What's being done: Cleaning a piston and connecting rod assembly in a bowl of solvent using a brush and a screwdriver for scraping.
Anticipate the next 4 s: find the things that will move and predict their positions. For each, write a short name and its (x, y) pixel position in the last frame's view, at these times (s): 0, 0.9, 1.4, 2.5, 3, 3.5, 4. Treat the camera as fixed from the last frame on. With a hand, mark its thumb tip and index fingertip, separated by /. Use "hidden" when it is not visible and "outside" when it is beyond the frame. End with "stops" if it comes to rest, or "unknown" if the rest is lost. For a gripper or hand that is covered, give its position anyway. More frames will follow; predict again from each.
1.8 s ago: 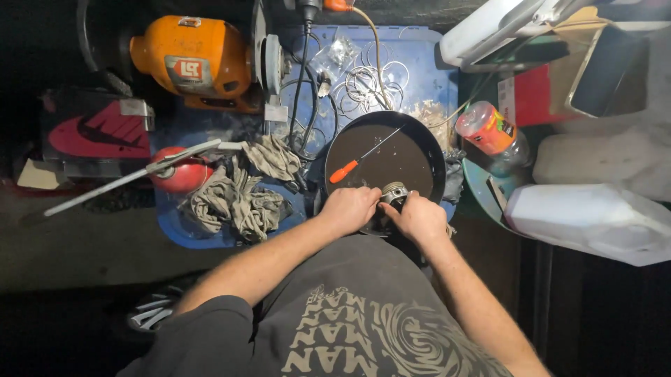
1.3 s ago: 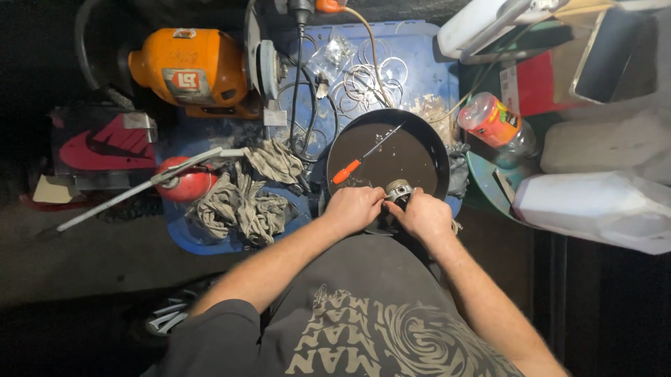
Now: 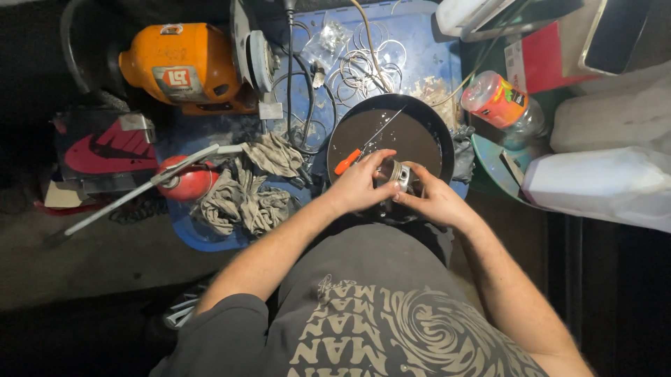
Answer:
metal piston with connecting rod: (399, 176) (431, 187) (434, 204) (428, 169) (399, 173) (403, 183) (397, 183)
left hand: (398, 189)/(395, 154) (362, 165)/(367, 152) (429, 201)/(439, 166) (425, 173)/(423, 139) (397, 179)/(387, 163) (364, 182)/(359, 172) (361, 167)/(356, 159)
right hand: (390, 199)/(402, 166) (456, 191)/(419, 172) (453, 212)/(414, 188) (458, 150)/(400, 164) (386, 198)/(409, 173) (388, 193)/(424, 199) (381, 198)/(421, 193)

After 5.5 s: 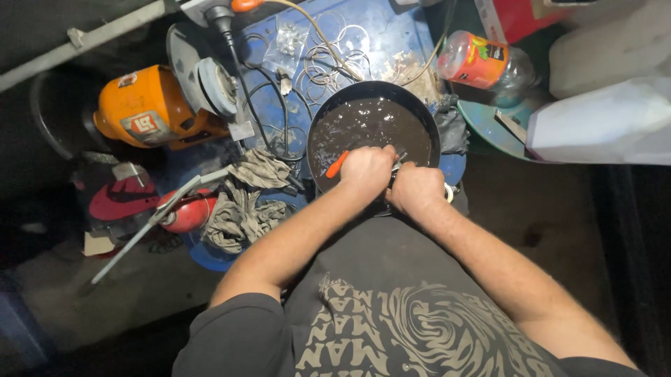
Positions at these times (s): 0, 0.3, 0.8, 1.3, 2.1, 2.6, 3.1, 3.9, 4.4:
left hand: (386, 161)/(384, 162) (386, 161)/(384, 165) (378, 170)/(373, 176) (382, 163)/(377, 169) (383, 161)/(377, 169) (361, 175)/(360, 177) (386, 170)/(376, 173) (374, 181)/(363, 185) (381, 173)/(373, 175)
right hand: (385, 185)/(410, 180) (386, 183)/(406, 180) (380, 189)/(406, 181) (378, 192)/(406, 180) (380, 195)/(407, 181) (372, 190)/(409, 180) (376, 189)/(409, 180) stops

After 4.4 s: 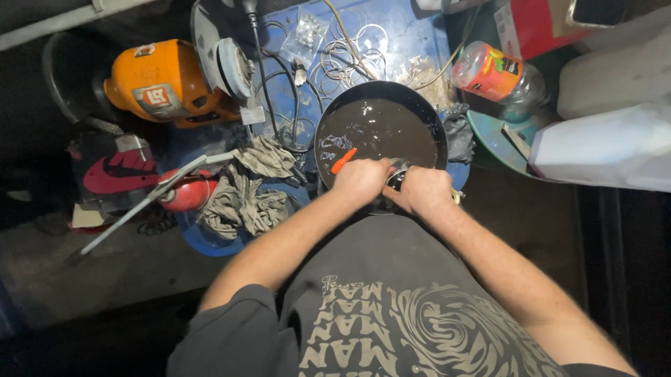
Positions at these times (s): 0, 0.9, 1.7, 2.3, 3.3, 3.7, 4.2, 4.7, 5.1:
left hand: (390, 170)/(381, 173) (397, 170)/(388, 172) (375, 179)/(366, 183) (376, 180)/(370, 181) (398, 170)/(387, 174) (379, 181)/(371, 183) (360, 177)/(349, 181) (372, 172)/(362, 176) (355, 181)/(346, 182)
right hand: (385, 191)/(415, 188) (393, 187)/(416, 187) (386, 187)/(416, 188) (382, 190)/(417, 189) (390, 189)/(417, 188) (382, 197)/(411, 190) (376, 192)/(409, 178) (371, 187)/(409, 173) (382, 188)/(414, 184)

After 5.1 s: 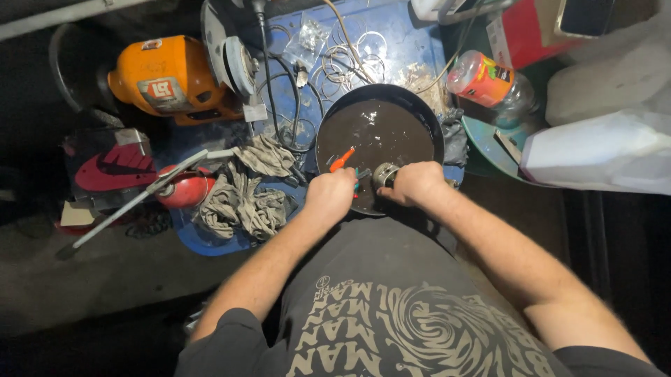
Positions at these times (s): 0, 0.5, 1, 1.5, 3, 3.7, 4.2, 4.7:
metal piston with connecting rod: (386, 175) (396, 163) (398, 159) (394, 161) (393, 154) stops
small dark cleaning brush: (362, 175) (373, 164) (383, 154) (374, 160) (377, 147) (388, 144) (392, 139) (384, 160)
left hand: (353, 182)/(345, 183) (359, 175)/(364, 162) (370, 176)/(381, 157) (361, 181)/(371, 165) (370, 167)/(374, 151) (377, 171)/(387, 149) (382, 161)/(393, 142) (372, 183)/(381, 164)
right hand: (380, 189)/(410, 186) (397, 173)/(418, 166) (417, 166)/(418, 164) (407, 194)/(411, 170) (392, 189)/(395, 184) stops

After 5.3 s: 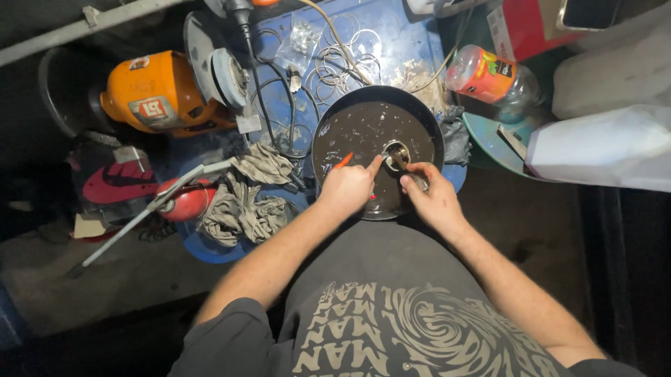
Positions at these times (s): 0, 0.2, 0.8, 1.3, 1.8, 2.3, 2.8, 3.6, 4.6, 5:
metal piston with connecting rod: (397, 158) (396, 161) (396, 169) (390, 170) (392, 172) (387, 164) (389, 166) (376, 150) (383, 150) (383, 148)
small dark cleaning brush: (383, 156) (378, 161) (391, 162) (389, 157) (394, 164) (368, 160) (370, 158) (365, 148) (374, 138) (375, 145)
left hand: (368, 180)/(377, 160) (365, 178)/(368, 163) (391, 159)/(382, 157) (385, 152)/(378, 149) (389, 159)/(379, 156) (362, 154)/(349, 151) (362, 164)/(355, 171) (363, 174)/(363, 150) (372, 156)/(372, 137) (371, 158)/(366, 150)
right hand: (401, 180)/(408, 170) (407, 173)/(408, 171) (399, 181)/(410, 177) (400, 183)/(412, 181) (398, 183)/(411, 182) (411, 162)/(410, 173) (399, 190)/(393, 177) (355, 186)/(369, 148) (363, 188)/(376, 149) (368, 188)/(376, 147)

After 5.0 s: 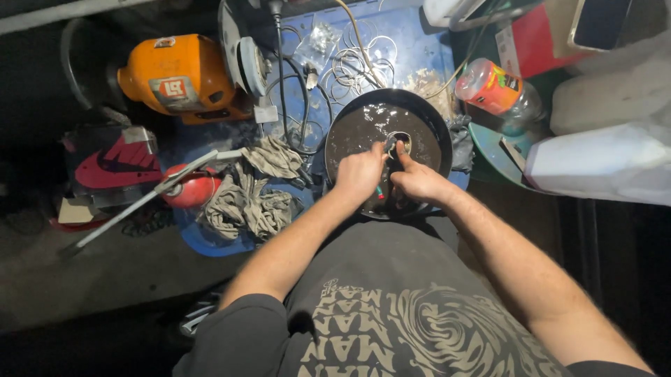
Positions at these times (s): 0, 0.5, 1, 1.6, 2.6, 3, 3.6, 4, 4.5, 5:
metal piston with connecting rod: (399, 146) (404, 148) (404, 148) (400, 148) (405, 157) (396, 154) (403, 157) (412, 154) (417, 154) (413, 159)
small dark cleaning brush: (388, 145) (402, 135) (393, 138) (396, 141) (365, 158) (373, 154) (387, 152) (394, 158) (404, 155) (395, 175)
left hand: (383, 157)/(378, 149) (392, 138)/(388, 139) (384, 143)/(380, 146) (389, 138)/(380, 146) (361, 157)/(350, 163) (368, 164)/(360, 166) (383, 160)/(375, 172) (390, 158)/(386, 171) (400, 152)/(395, 166) (393, 167)/(387, 183)
right hand: (383, 183)/(391, 145) (395, 176)/(400, 149) (399, 176)/(406, 151) (399, 175)/(404, 149) (424, 171)/(433, 154) (391, 182)/(401, 153) (429, 137)/(421, 125) (444, 130)/(431, 123) stops

